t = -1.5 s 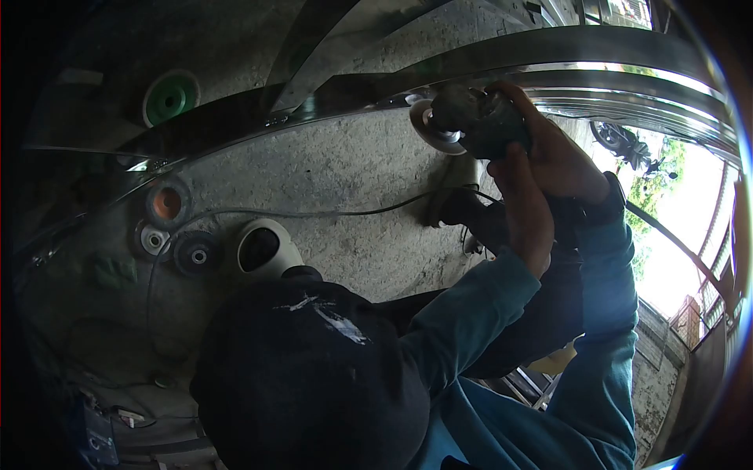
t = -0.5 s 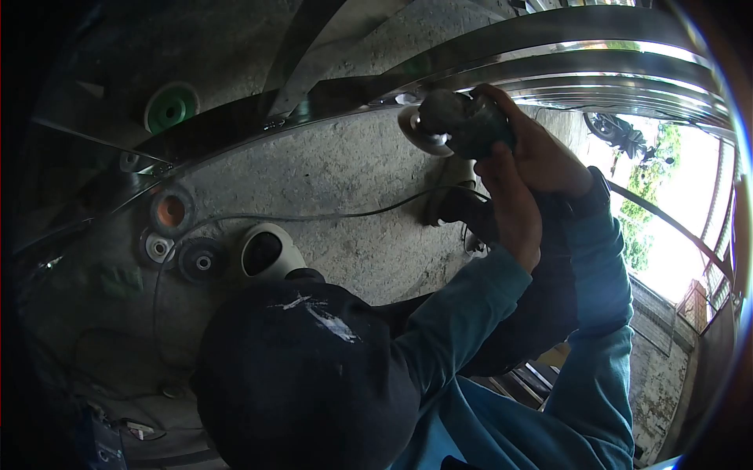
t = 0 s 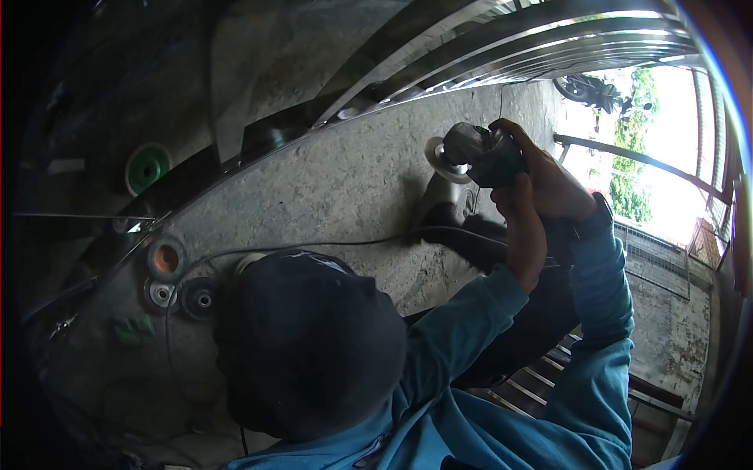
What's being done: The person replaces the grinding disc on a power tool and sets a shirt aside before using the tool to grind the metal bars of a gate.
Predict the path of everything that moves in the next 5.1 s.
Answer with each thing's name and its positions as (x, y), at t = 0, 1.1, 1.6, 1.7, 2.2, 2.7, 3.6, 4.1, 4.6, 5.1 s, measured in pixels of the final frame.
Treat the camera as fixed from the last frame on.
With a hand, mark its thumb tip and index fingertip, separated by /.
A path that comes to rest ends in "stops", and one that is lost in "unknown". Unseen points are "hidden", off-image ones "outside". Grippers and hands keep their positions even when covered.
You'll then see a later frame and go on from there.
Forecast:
green and silver angle grinder: (485, 156) (494, 130) (505, 120) (503, 118) (501, 111) (491, 103) stops
left hand: (511, 176)/(506, 171) (504, 146)/(496, 130) (524, 161)/(512, 138) (524, 161)/(509, 139) (533, 166)/(507, 139) (528, 153)/(496, 130) (527, 149)/(492, 127) (536, 160)/(502, 133) (530, 149)/(492, 124) (537, 157)/(498, 127)
right hand: (498, 196)/(497, 120) (505, 147)/(497, 101) (508, 140)/(504, 96) (508, 139)/(505, 95) (511, 135)/(505, 88) (501, 126)/(492, 78) (495, 124)/(486, 75) (500, 130)/(490, 81) (494, 122)/(484, 74) (499, 127)/(489, 79)

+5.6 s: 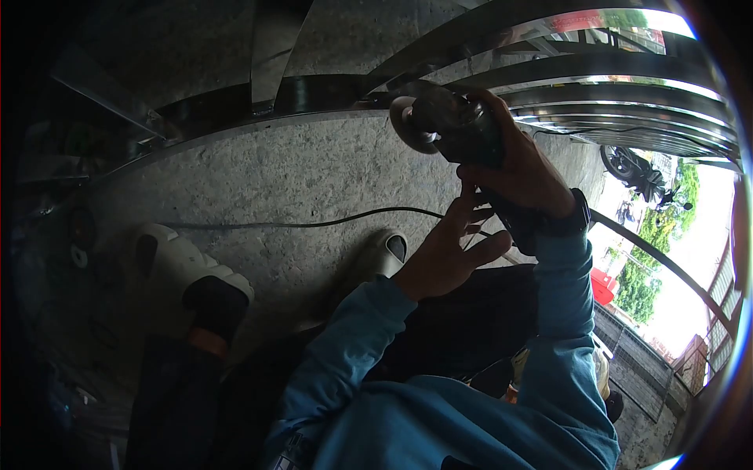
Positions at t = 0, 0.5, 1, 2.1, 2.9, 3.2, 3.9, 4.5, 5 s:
green and silver angle grinder: (464, 133) (471, 138) (466, 162) hidden hidden hidden hidden hidden hidden
left hand: (509, 242)/(469, 173) (511, 254)/(474, 180) (519, 272)/(481, 205) (589, 417)/(624, 362) unknown
right hand: (467, 176)/(474, 91) (476, 179)/(483, 97) (477, 207)/(483, 120) unknown

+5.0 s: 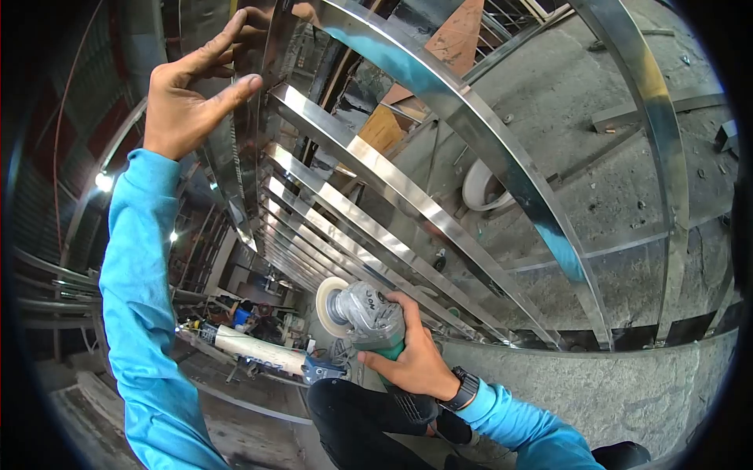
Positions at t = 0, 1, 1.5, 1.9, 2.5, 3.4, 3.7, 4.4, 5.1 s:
green and silver angle grinder: (380, 335) (365, 341) (384, 339) (324, 290) (352, 245) (479, 265) (476, 268) (403, 258) (446, 230)
left hand: (252, 80)/(248, 15) (240, 109)/(228, 59) (246, 143)/(243, 120) (248, 157)/(242, 135) (264, 131)/(252, 124) (265, 73)/(242, 40) (271, 72)/(234, 38) (270, 72)/(238, 36) (442, 360)/(471, 302)
right hand: (361, 357)/(386, 295) (350, 358)/(387, 291) (360, 345)/(412, 289) (299, 304)/(341, 261) (318, 285)/(375, 206) (440, 311)/(503, 179) (429, 316)/(498, 161) (341, 314)/(420, 120) (336, 285)/(424, 120)

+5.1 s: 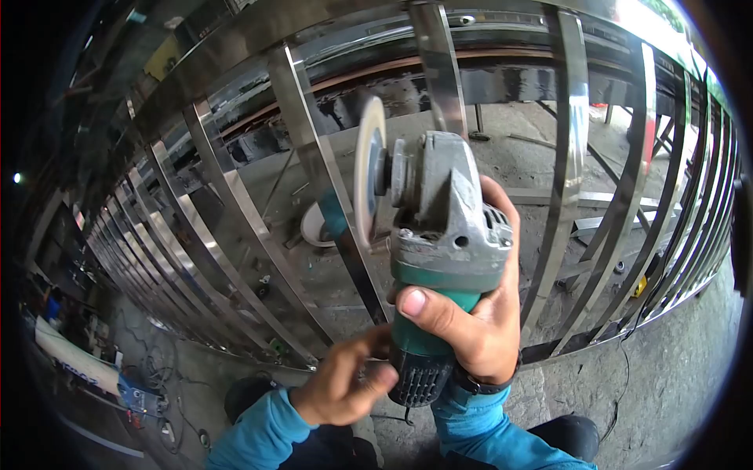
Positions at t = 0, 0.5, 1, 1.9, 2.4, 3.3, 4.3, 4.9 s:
green and silver angle grinder: (441, 261) (398, 207) (403, 168) (406, 148) stops
left hand: (399, 377)/(397, 327) (401, 332)/(374, 243) (397, 309)/(382, 189) (402, 282)/(387, 184) (401, 279)/(382, 179) (399, 266)/(380, 174) stops
right hand: (404, 299)/(469, 177) (351, 233)/(452, 119) (343, 190)/(450, 85) (345, 170)/(446, 68) (338, 165)/(445, 62) (349, 159)/(451, 65) stops

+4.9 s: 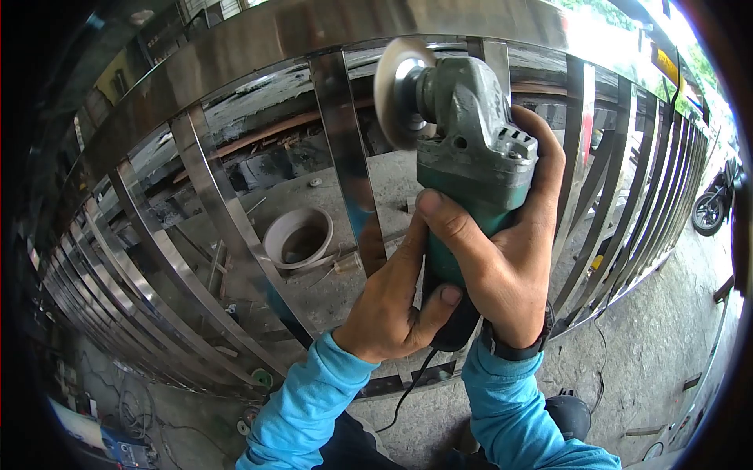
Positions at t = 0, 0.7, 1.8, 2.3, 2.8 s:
green and silver angle grinder: (471, 180) (464, 179) (477, 234) (337, 335) (330, 360)
left hand: (457, 295)/(416, 204) (455, 292)/(416, 205) (468, 342)/(438, 253) (413, 396)/(387, 372) (401, 458)/(365, 434)
right hand: (429, 201)/(514, 110) (422, 203)/(512, 107) (445, 270)/(524, 169) (392, 416)/(448, 257) (327, 402)/(305, 270)

